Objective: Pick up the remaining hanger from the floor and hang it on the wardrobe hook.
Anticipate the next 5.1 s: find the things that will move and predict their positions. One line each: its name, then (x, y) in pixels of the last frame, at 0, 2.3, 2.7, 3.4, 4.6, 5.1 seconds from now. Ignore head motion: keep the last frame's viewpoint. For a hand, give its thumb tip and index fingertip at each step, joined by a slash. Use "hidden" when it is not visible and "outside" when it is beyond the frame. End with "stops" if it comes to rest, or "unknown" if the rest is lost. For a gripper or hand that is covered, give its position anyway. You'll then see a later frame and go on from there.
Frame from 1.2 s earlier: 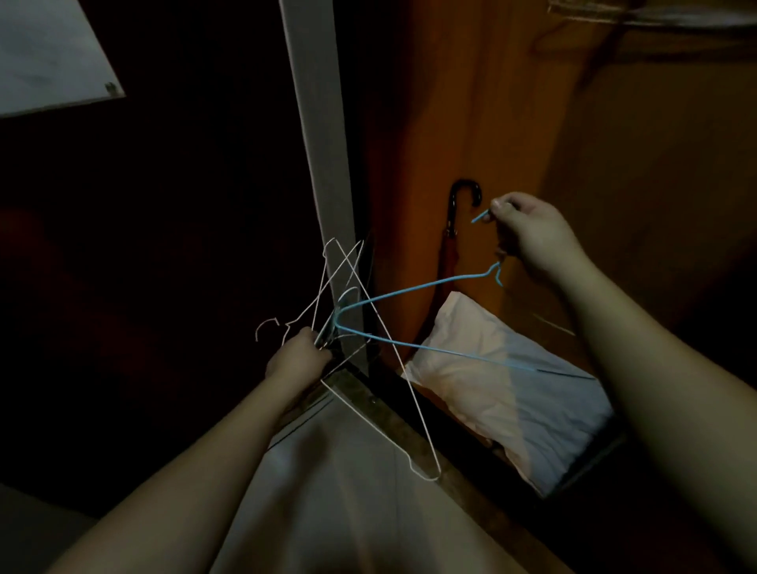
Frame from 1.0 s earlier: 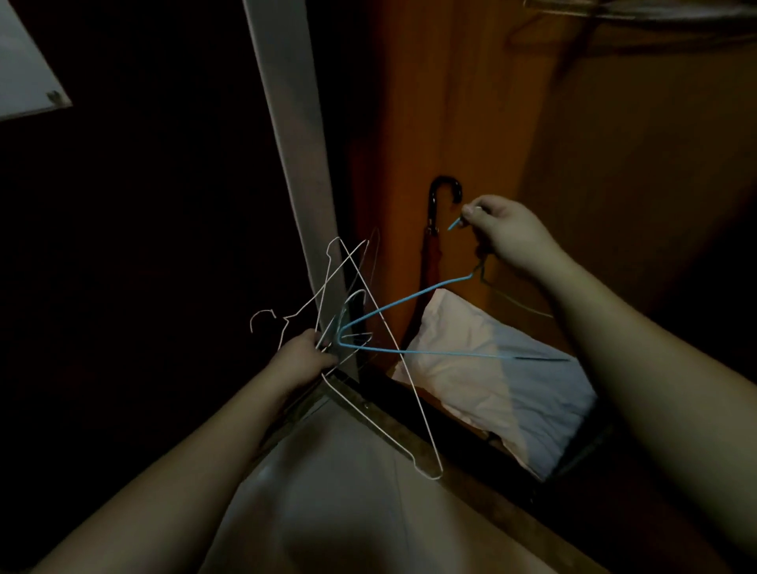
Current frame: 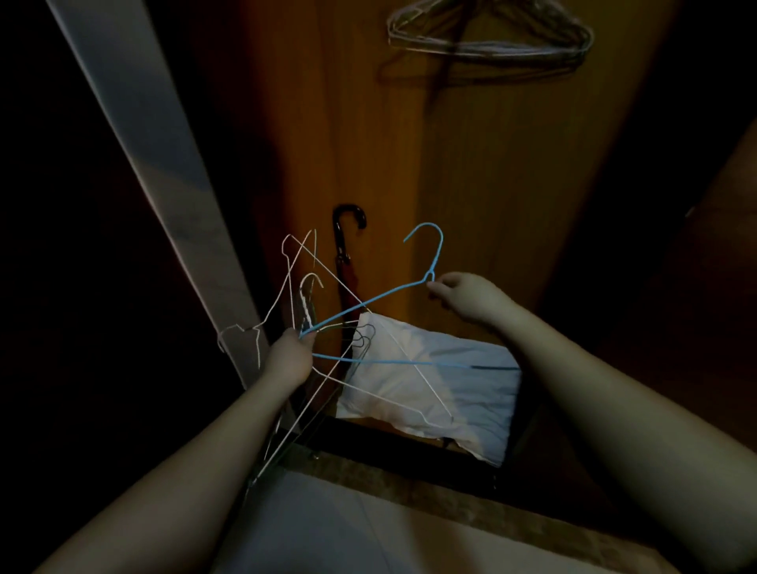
bunch of wire hangers: (302, 349) hidden (374, 156) (375, 164) (354, 221) (363, 234)
blue wire hanger: (420, 320) (488, 4) (490, 12) (481, 14) stops
white notched wire hanger: (355, 349) hidden (425, 140) (427, 147) (382, 192) (389, 186)
right hand: (428, 279)/(433, 296) outside outside outside (404, 247)/(410, 191) (432, 236)/(436, 180)

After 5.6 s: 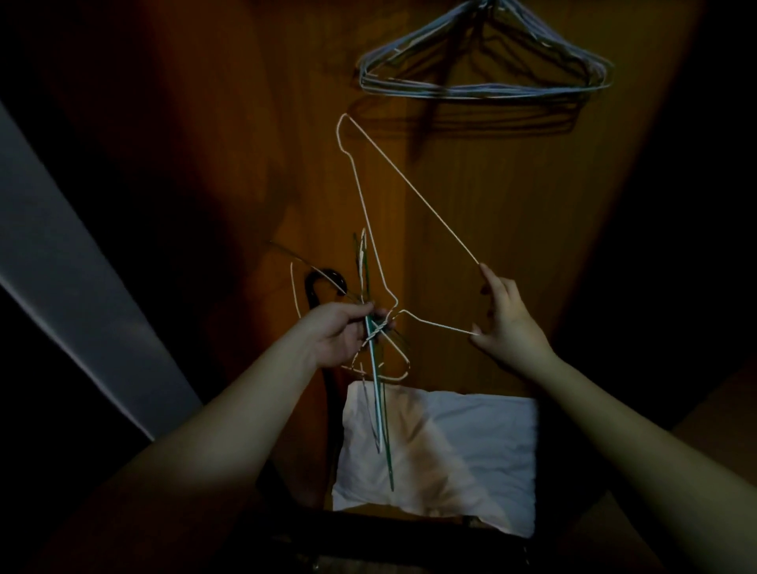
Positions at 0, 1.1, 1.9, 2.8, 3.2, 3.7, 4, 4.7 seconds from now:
bunch of wire hangers: (370, 337) (386, 381) (394, 367) (334, 324) (322, 308) (341, 231) (355, 194) (376, 155)
white notched wire hanger: (416, 260) (460, 330) (462, 328) (454, 303) (469, 265) (527, 146) (525, 77) (488, 36)
left hand: (376, 309)/(384, 311) (406, 350)/(405, 357) (416, 349)/(421, 352) (352, 311)/(362, 315) (344, 275)/(346, 275) (361, 197)/(367, 196) (374, 161)/(382, 160) (393, 121)/(402, 117)
right hand: (468, 329)/(481, 262) (431, 332)/(433, 346) (432, 303)/(417, 333) (468, 247)/(468, 256) (497, 205)/(490, 221) (573, 55)/(560, 76) outside outside

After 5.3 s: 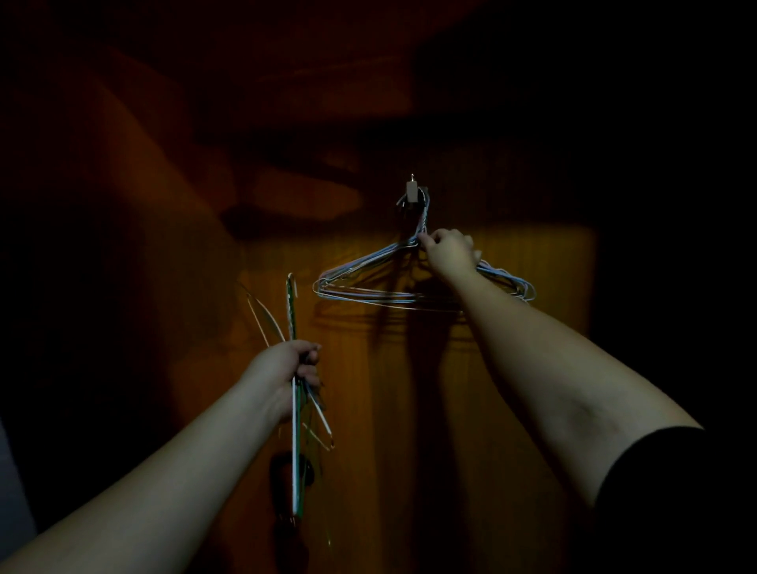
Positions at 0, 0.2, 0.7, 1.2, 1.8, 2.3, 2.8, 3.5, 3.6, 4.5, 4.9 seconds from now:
bunch of wire hangers: (296, 379) (295, 381) (298, 388) (298, 411) (287, 539) outside outside (277, 523) (285, 497) (290, 374) (295, 373)
thin dark wire hanger: hidden hidden hidden hidden hidden outside outside (437, 490) (442, 463) (441, 295) (436, 276)
white wire hanger: hidden hidden hidden hidden hidden hidden hidden (278, 546) (285, 513) (294, 384) (298, 384)
left hand: (317, 346)/(321, 347) (317, 348)/(321, 350) (319, 355)/(326, 356) (323, 369)/(327, 371) (312, 500)/(322, 482) outside/(325, 557) outside (294, 479)/(300, 481) (299, 452)/(307, 454) (297, 341)/(302, 337) (302, 339)/(308, 337)
right hand: (422, 231)/(430, 240) (423, 232)/(436, 240) (420, 232)/(438, 244) (419, 236)/(449, 232) (317, 462)/(313, 487) (296, 562)/outside (358, 562)/(358, 572) (444, 408)/(453, 417) (444, 378)/(449, 387) (454, 238)/(447, 247) (451, 224)/(451, 225)

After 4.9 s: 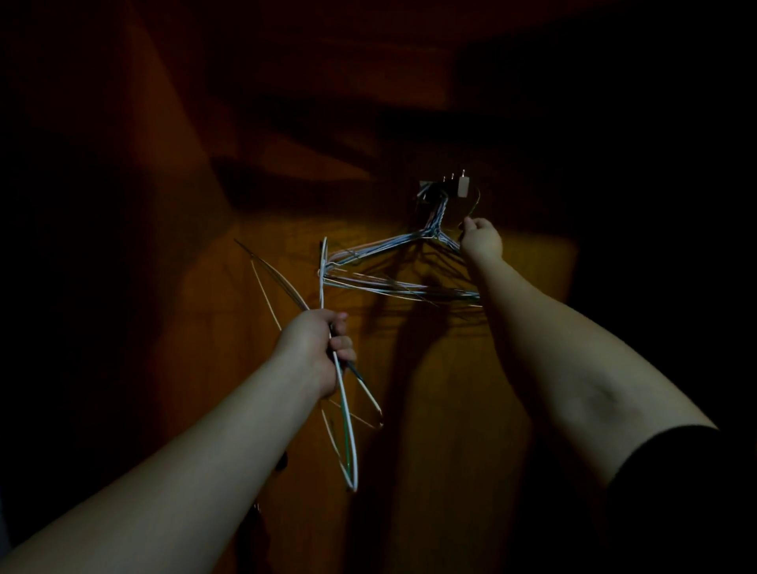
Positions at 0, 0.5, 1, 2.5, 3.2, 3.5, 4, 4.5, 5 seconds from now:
bunch of wire hangers: (332, 353) (331, 361) (326, 369) (283, 466) (284, 569) (290, 571) outside outside outside
thin dark wire hanger: (450, 270) (434, 247) (427, 267) (421, 272) stops
green wire hanger: hidden hidden hidden (277, 494) outside outside outside outside outside
white wire hanger: (336, 365) (334, 372) (328, 380) (278, 487) outside outside outside outside outside
left hand: (340, 319)/(349, 318) (340, 328)/(350, 327) (335, 335)/(344, 333) (307, 422)/(317, 422) (307, 556)/(313, 565) (310, 560)/outside (303, 564)/(319, 573) (327, 565)/outside (308, 556)/(324, 560)
right hand: (468, 222)/(464, 223) (457, 208)/(452, 212) (439, 222)/(434, 229) (359, 370)/(361, 380) (301, 529)/(295, 538) (300, 542)/(296, 559) (356, 544)/(347, 550) (370, 565)/outside (419, 526)/(416, 536)

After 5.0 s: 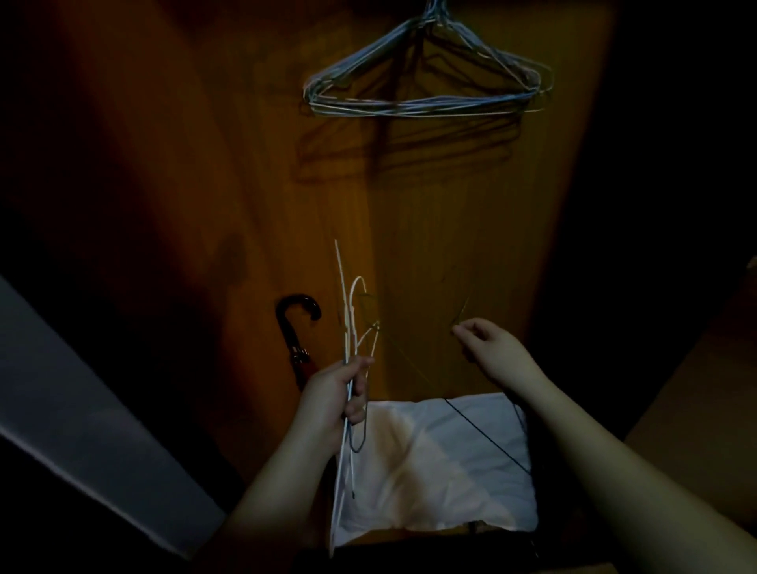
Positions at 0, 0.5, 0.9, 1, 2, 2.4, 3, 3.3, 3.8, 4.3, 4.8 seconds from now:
bunch of wire hangers: (352, 379) (330, 330) (333, 253) (336, 236) (343, 186) (332, 197) (328, 210) (328, 213) (325, 223) (330, 304) (347, 363)
green wire hanger: (467, 379) (473, 287) (484, 204) (484, 184) (464, 57) (440, 69) (431, 72) stops
white wire hanger: (349, 405) (339, 354) (343, 265) (347, 251) (355, 205) (343, 217) (337, 227) (337, 233) (334, 244) (338, 327) (360, 403)
left hand: (361, 359)/(375, 361) (338, 306)/(348, 303) (324, 214)/(342, 217) (325, 197)/(345, 200) (328, 133)/(351, 139) (317, 147)/(341, 152) (317, 157)/(339, 165) (317, 163)/(341, 171) (314, 174)/(339, 180) (332, 263)/(350, 267) (360, 359)/(375, 377)
right hand: (454, 325)/(452, 333) (484, 224)/(481, 241) (495, 129)/(487, 151) (496, 109)/(489, 131) outside outside/(453, 2) outside/(458, 9) outside/(462, 4) outside/(468, 4) (383, 181)/(383, 211) (351, 331)/(350, 346)

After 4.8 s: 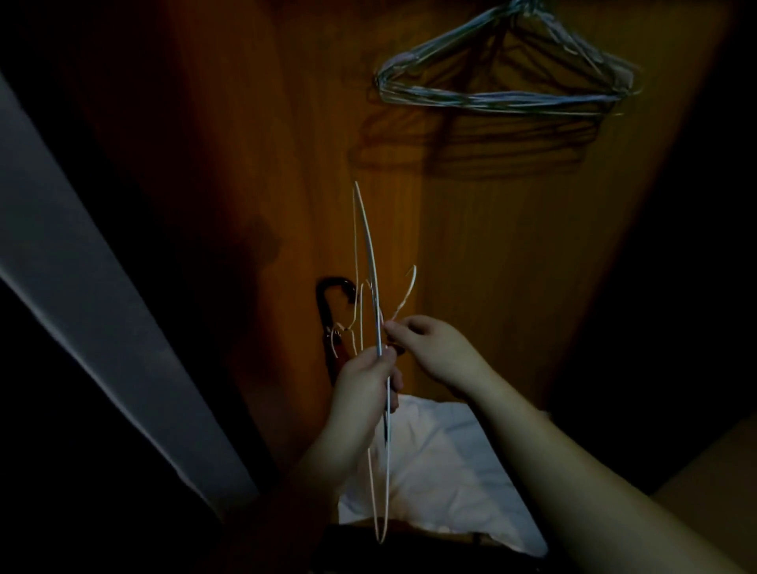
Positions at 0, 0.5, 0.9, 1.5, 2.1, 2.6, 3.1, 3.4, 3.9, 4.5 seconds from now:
bunch of wire hangers: (378, 349) (381, 351) (376, 353) (363, 323) (354, 277) (368, 160) (371, 109) (367, 105) (371, 112) (367, 125)
white wire hanger: (386, 391) (383, 405) (405, 408) (463, 383) (497, 285) (518, 151) (531, 63) (519, 31) (503, 56) (515, 59)
left hand: (392, 348)/(404, 368) (395, 368)/(412, 372) (384, 369)/(400, 373) (368, 334)/(384, 339) (366, 271)/(383, 275) (381, 137)/(406, 143) (384, 77)/(415, 81) (378, 74)/(407, 79) (380, 84)/(407, 88) (376, 104)/(402, 108)
right hand: (387, 318)/(383, 334) (393, 341)/(391, 366) (422, 349)/(415, 368) (471, 341)/(468, 347) (528, 241)/(518, 252) (559, 81)/(547, 94) outside/(560, 10) outside outside outside/(537, 11)

